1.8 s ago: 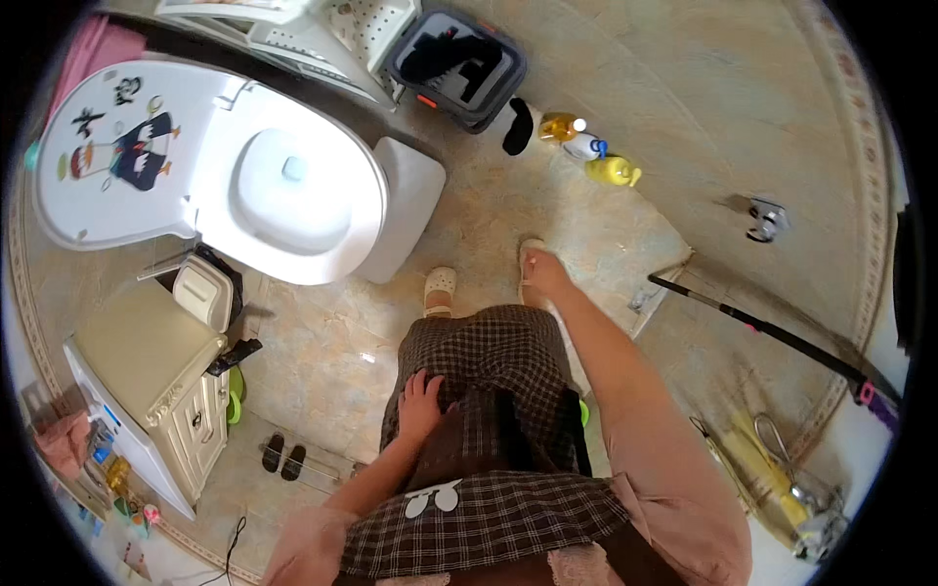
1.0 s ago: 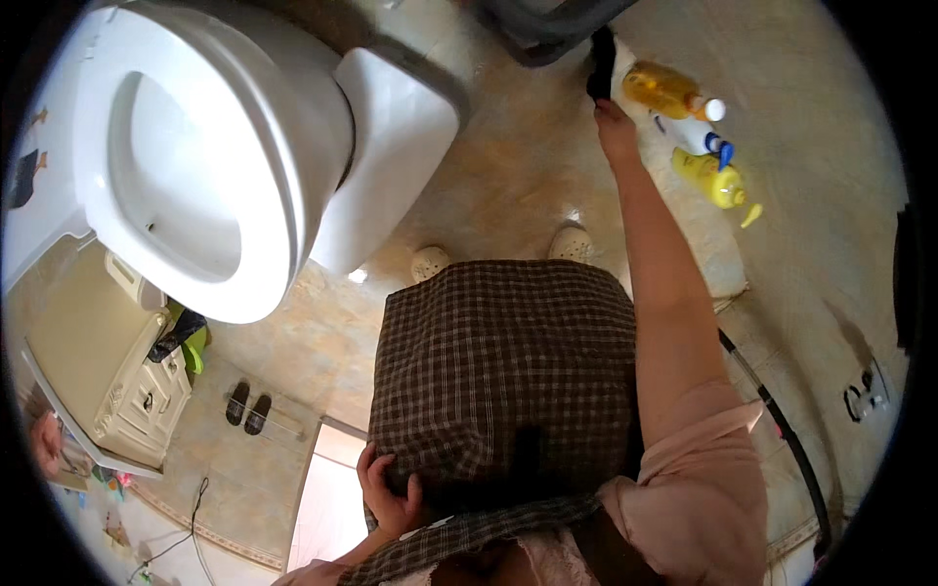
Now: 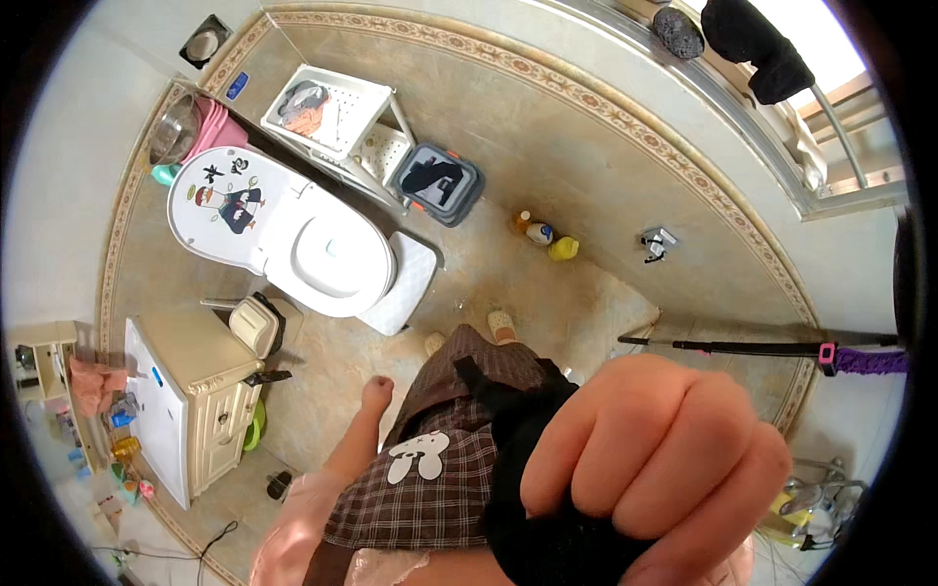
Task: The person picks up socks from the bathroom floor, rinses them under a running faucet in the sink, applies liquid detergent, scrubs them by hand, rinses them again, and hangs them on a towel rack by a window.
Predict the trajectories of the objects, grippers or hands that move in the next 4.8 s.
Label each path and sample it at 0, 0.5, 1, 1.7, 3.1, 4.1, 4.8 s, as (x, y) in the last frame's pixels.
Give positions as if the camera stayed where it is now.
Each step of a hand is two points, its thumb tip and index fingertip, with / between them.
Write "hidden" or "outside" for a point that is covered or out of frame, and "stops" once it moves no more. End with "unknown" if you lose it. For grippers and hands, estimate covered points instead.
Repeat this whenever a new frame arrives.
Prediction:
black sock: (528, 491) (435, 237) (354, 272) (354, 317) (212, 524) (246, 547) (247, 536)
black sock: (429, 176) (429, 176) (429, 176) (368, 212) (215, 497) (261, 530) (257, 515)
left hand: (389, 376)/(387, 377) (458, 282)/(454, 252) (367, 289)/(370, 294) (376, 332)/(379, 327) (219, 524)/(217, 513) (246, 540)/(248, 533) (251, 531)/(249, 526)
right hand: outside (442, 245)/(430, 228) (424, 192)/(423, 181) (362, 206)/(356, 206) (195, 503)/(199, 503) (230, 526)/(228, 517) (233, 531)/(236, 514)

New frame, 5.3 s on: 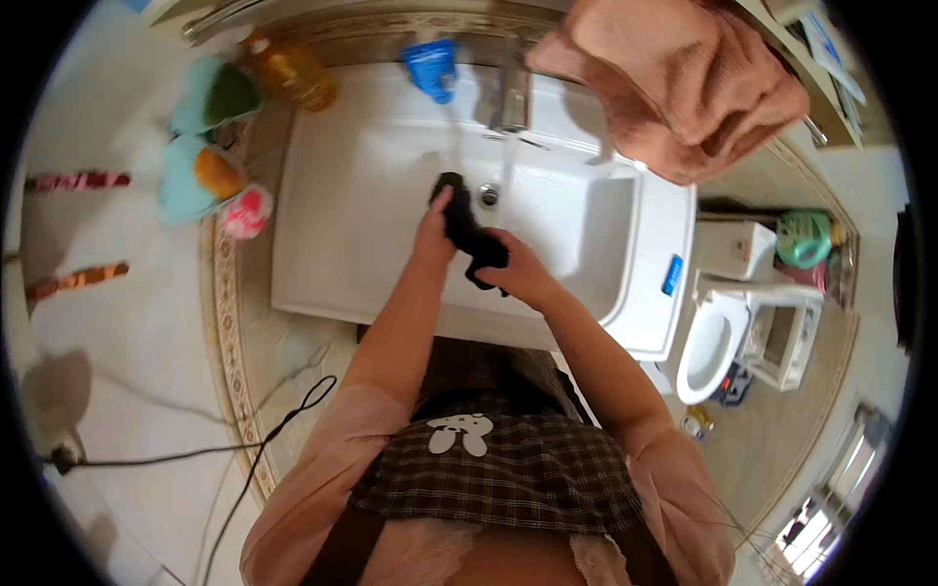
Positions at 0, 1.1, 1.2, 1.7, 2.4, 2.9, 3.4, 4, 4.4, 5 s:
black sock: (463, 223) (491, 197) (491, 219) (485, 220) (519, 218) (501, 230) (496, 218) (524, 210) (521, 219) (495, 230)
black sock: (478, 246) (495, 209) (493, 225) (509, 223) (524, 218) (502, 235) (500, 219) (526, 214) (523, 223) (498, 233)
left hand: (448, 186)/(456, 186) (498, 164)/(508, 182) (486, 164)/(500, 183) (444, 172)/(455, 185) (506, 205)/(499, 207) (487, 204)/(482, 194) (492, 205)/(493, 199) (506, 197)/(496, 189) (519, 212)/(521, 207) (482, 213)/(480, 203)
right hand: (484, 260)/(481, 240) (509, 192)/(501, 203) (501, 195)/(503, 202) (548, 203)/(529, 211) (538, 204)/(548, 208) (503, 217)/(503, 211) (522, 209)/(527, 203) (523, 207)/(529, 200) (542, 217)/(549, 200) (508, 232)/(518, 221)

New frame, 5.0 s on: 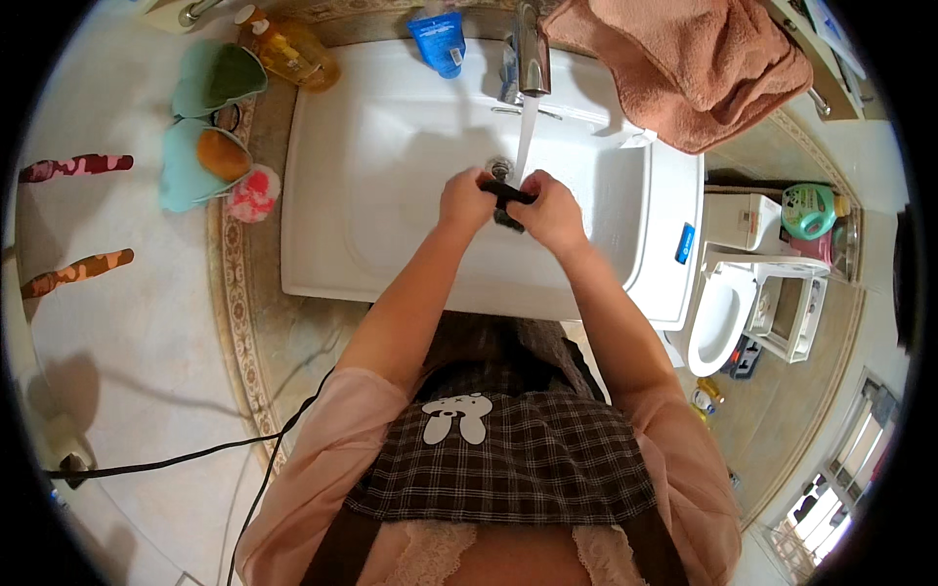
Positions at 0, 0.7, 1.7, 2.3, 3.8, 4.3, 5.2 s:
black sock: (506, 202) (509, 200) (510, 179) (498, 192) (557, 183) (535, 185) (534, 173)
black sock: (509, 205) (513, 205) (538, 193) (518, 189) (560, 184) (538, 182) (539, 175)
left hand: (491, 185)/(489, 175) (488, 187)/(483, 181) (486, 156)/(512, 154) (432, 176)/(428, 189) (533, 174)/(517, 169) (527, 150)/(535, 152) (523, 155)/(513, 163)
right hand: (518, 203)/(528, 191) (511, 198)/(514, 191) (550, 171)/(542, 165) (589, 163)/(582, 177) (572, 179)/(560, 149) (575, 157)/(576, 147) (557, 151)/(546, 147)

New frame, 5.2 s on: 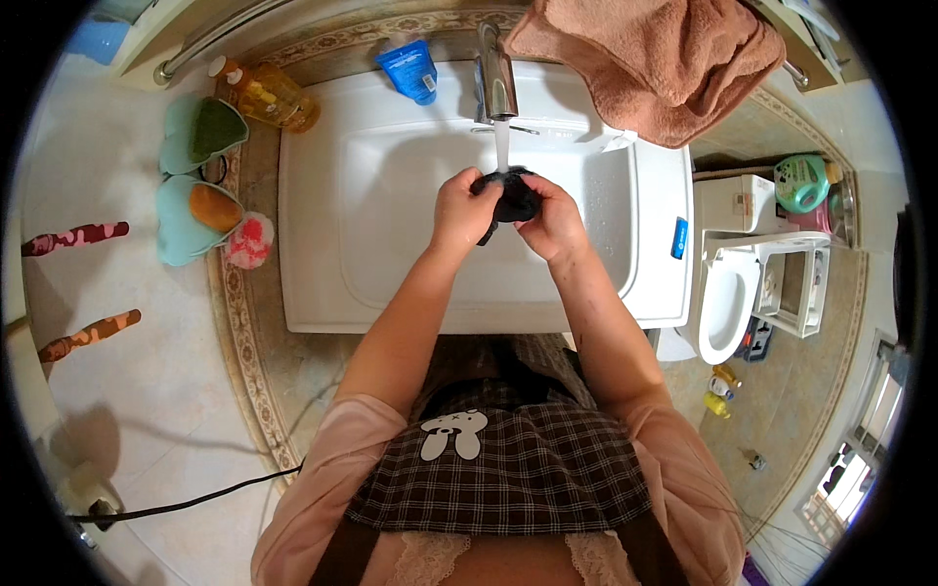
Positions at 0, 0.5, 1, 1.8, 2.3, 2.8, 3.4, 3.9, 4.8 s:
black sock: (507, 198) (504, 206) (505, 199) (500, 216) (506, 220) (520, 200) (512, 223) (534, 251) (553, 272)
black sock: (511, 199) (513, 201) (513, 197) (500, 216) (506, 220) (520, 200) (512, 223) (533, 260) (548, 282)
left hand: (495, 182)/(486, 190) (484, 180)/(501, 179) (450, 190)/(473, 198) (499, 190)/(505, 185) (514, 200)/(508, 205) (519, 179)/(507, 181) (516, 201)/(518, 200) (530, 222)/(518, 225) (571, 256)/(570, 249)
right hand: (527, 174)/(515, 171) (547, 176)/(528, 182) (593, 182)/(583, 139) (508, 198)/(514, 190) (531, 192)/(535, 173) (534, 133)/(537, 132) (540, 218)/(548, 200) (555, 233)/(565, 215) (585, 238)/(595, 222)

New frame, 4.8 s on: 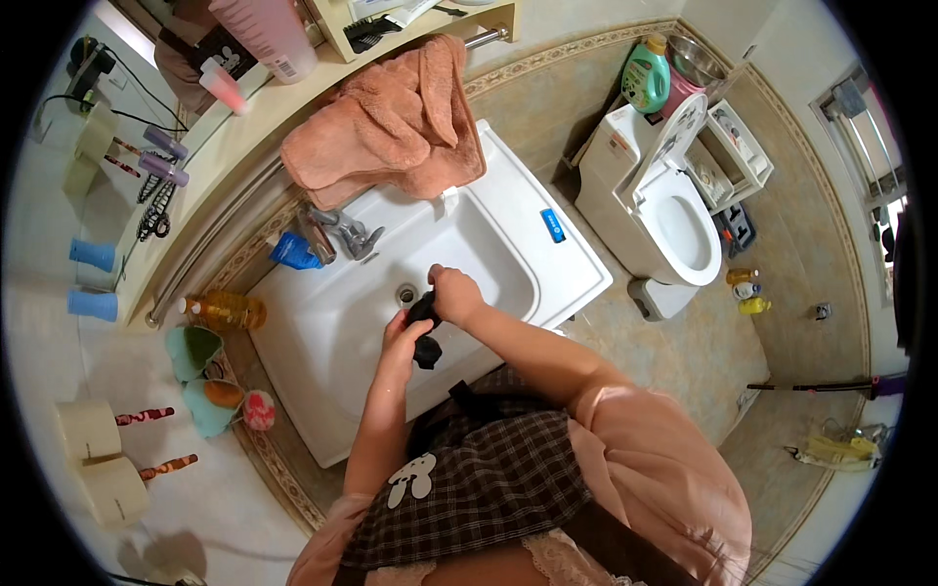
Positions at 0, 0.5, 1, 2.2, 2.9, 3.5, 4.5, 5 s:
black sock: (424, 328) (414, 323) (415, 314) (461, 298) (464, 290) (464, 294) (476, 276) (472, 269)
black sock: (425, 337) (416, 328) (420, 325) (463, 298) (466, 289) (466, 294) (478, 276) (474, 270)
small white pad: hidden hidden hidden (492, 124) (481, 125) (505, 120) (565, 127) (576, 209)
left hand: (420, 312)/(420, 308) (406, 306)/(411, 300) (394, 287)/(407, 292) (484, 302)/(475, 303) (483, 295)/(476, 296) (486, 300)/(479, 300) (492, 287)/(485, 286) (485, 279)/(480, 278)
right hand: (436, 292)/(435, 277) (403, 289)/(414, 292) (419, 273)/(424, 286) (525, 124)/(528, 128) (491, 138)/(487, 111) (519, 120)/(516, 113) (568, 135)/(570, 131) (568, 210)/(572, 212)

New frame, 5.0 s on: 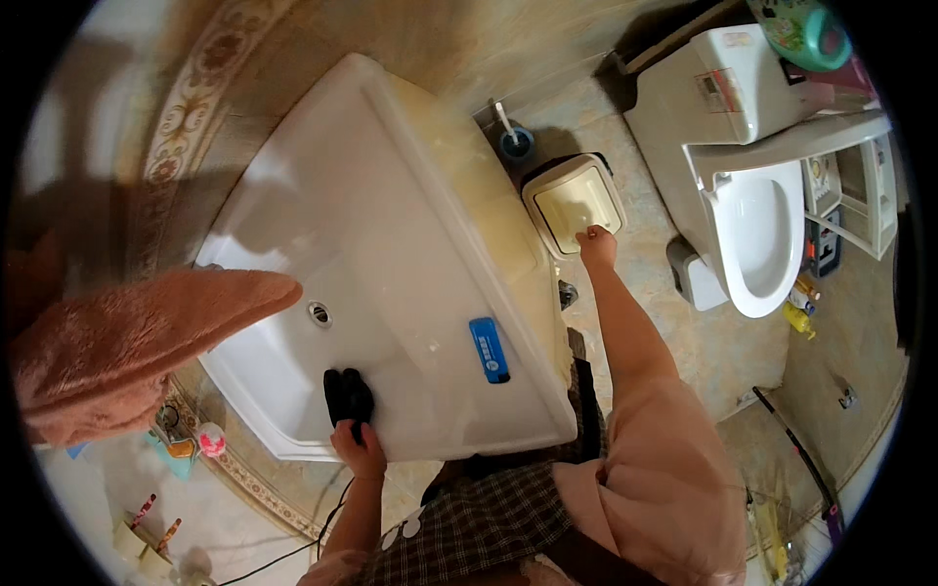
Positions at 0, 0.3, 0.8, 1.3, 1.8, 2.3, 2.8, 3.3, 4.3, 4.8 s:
black sock: (349, 398) (348, 380) (345, 401) (333, 464) (322, 549) (327, 575) (320, 582) (294, 574) (303, 560) (316, 517)
black sock: (352, 398) (351, 380) (347, 401) (335, 464) (330, 552) (321, 575) (302, 577) (292, 573) (303, 560) (316, 517)
small white pad: (592, 230) (565, 209) hidden hidden hidden hidden hidden hidden hidden hidden
cream trash can lid: (573, 205) (591, 195) (578, 208) stops
left hand: (362, 422)/(355, 419) (363, 408)/(357, 404) (360, 425)/(352, 422) (352, 472)/(344, 464) (314, 551)/(306, 540) (300, 576)/(294, 568) (279, 582)/(282, 574) (242, 573)/(254, 580) (282, 538)/(303, 555) (272, 510)/(278, 503)
right hand: (576, 229)/(584, 229) (565, 215)/(573, 212) (559, 246)/(563, 241) (542, 411)/(538, 399) (343, 569)/(336, 558) (332, 573)/(326, 567) (322, 583)/(329, 576) (329, 574)/(314, 557) (303, 578)/(288, 558) (496, 585)/(492, 565)

